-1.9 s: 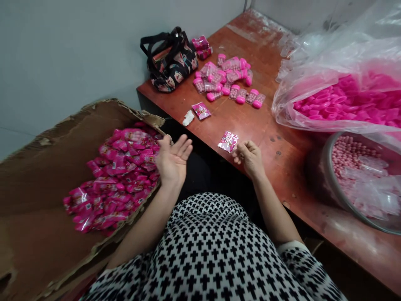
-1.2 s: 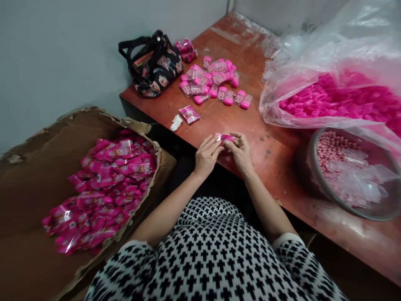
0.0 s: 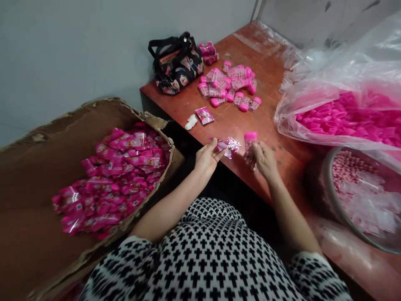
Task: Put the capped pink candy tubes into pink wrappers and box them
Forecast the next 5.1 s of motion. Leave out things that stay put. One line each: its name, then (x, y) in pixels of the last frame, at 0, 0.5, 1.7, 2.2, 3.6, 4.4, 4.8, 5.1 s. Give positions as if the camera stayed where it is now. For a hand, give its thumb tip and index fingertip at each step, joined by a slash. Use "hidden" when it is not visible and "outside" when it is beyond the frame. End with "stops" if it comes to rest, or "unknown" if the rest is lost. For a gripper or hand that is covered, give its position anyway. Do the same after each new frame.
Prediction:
pink printed wrapper sleeve: (223, 146) (233, 147) (238, 148) (229, 141) (230, 143) (230, 145) stops
clear candy tube with pink cap: (251, 146) (236, 161) (233, 165) (231, 159) (233, 161) stops
left hand: (217, 138)/(216, 141) (230, 143)/(229, 147) (241, 159)/(237, 163) (233, 148)/(232, 154) (232, 151)/(232, 158) (235, 153)/(231, 157) (224, 145)/(231, 153) (234, 153)/(233, 157)
right hand: (254, 141)/(249, 148) (240, 160)/(233, 163) (252, 145)/(246, 144) (245, 152)/(246, 147) (235, 166)/(233, 168) (232, 168)/(232, 166) (237, 165)/(236, 167) (236, 166)/(236, 166)

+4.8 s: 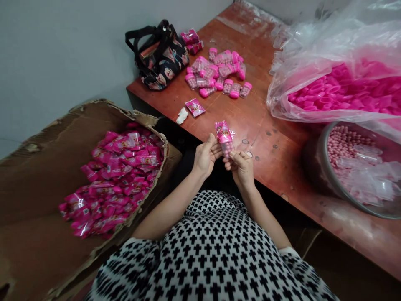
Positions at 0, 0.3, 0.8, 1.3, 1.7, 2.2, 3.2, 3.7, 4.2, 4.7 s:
pink printed wrapper sleeve: (223, 132) (222, 134) (224, 135) (223, 134) (223, 135) (222, 133) (222, 134) (216, 135) (220, 135) (213, 137)
left hand: (214, 133)/(224, 141) (225, 141)/(226, 145) (223, 145)/(225, 144) (220, 148)/(223, 147) (218, 148)/(221, 150) (217, 152)/(220, 151) (223, 159)/(224, 160) (217, 139)/(220, 148) (219, 144)/(225, 149) (215, 137)/(225, 145)
right hand: (231, 153)/(231, 155) (230, 154)/(231, 154) (232, 153)/(232, 156) (231, 154)/(231, 157) (230, 156)/(230, 158) (228, 152)/(228, 155) (227, 154)/(229, 158) (224, 156)/(225, 157) (228, 155)/(228, 160) (227, 156)/(222, 159)

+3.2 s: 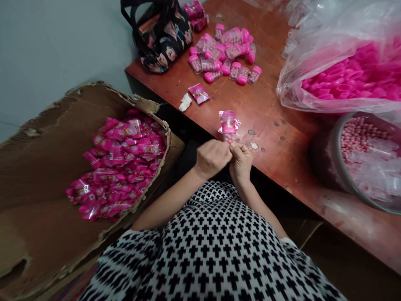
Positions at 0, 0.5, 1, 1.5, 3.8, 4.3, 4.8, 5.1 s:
pink printed wrapper sleeve: (228, 122) (222, 123) (226, 123) (218, 126) (216, 142) (223, 138) (231, 135) (231, 135)
clear candy tube with pink cap: (230, 136) (226, 140) (230, 141) (228, 140) (223, 153) (230, 150) (232, 148) (232, 148)
left hand: (229, 149)/(229, 150) (223, 128)/(225, 137) (225, 132)/(231, 139) (222, 125)/(230, 134) (234, 153)/(236, 152) (225, 142)/(227, 141) (226, 146)/(227, 142) (224, 148)/(228, 145)
right hand: (233, 144)/(234, 149) (229, 146)/(230, 147) (234, 145)/(233, 150) (233, 146)/(227, 149) (229, 154)/(225, 172) (235, 147)/(227, 160) (235, 149)/(232, 148) (234, 150)/(232, 148)

